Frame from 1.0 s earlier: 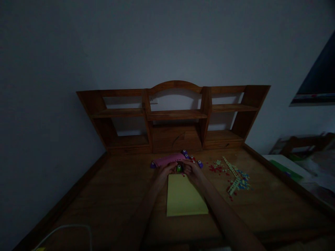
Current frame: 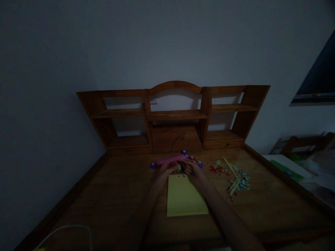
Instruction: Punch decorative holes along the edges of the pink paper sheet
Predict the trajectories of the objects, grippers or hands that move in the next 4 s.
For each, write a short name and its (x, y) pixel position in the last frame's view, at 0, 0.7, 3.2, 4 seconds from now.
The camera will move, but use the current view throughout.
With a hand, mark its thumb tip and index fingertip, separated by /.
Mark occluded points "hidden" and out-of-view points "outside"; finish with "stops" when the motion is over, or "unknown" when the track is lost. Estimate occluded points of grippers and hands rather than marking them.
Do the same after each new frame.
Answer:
pink paper sheet: (171, 160) (171, 160) (168, 157) (162, 150)
left hand: (179, 166)/(178, 166) (177, 163)/(178, 166) (172, 159)/(174, 164) (173, 159)/(172, 157)

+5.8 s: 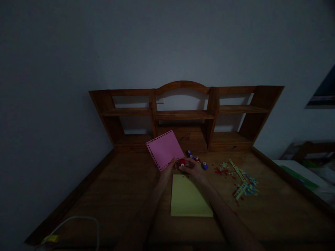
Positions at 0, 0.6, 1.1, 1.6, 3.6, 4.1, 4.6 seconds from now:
pink paper sheet: hidden (165, 150) (166, 150) (166, 150) (170, 152) stops
right hand: (181, 168)/(182, 161) (181, 168)/(182, 161) (180, 169)/(182, 161) (179, 169)/(181, 163) (184, 163)/(184, 163) stops

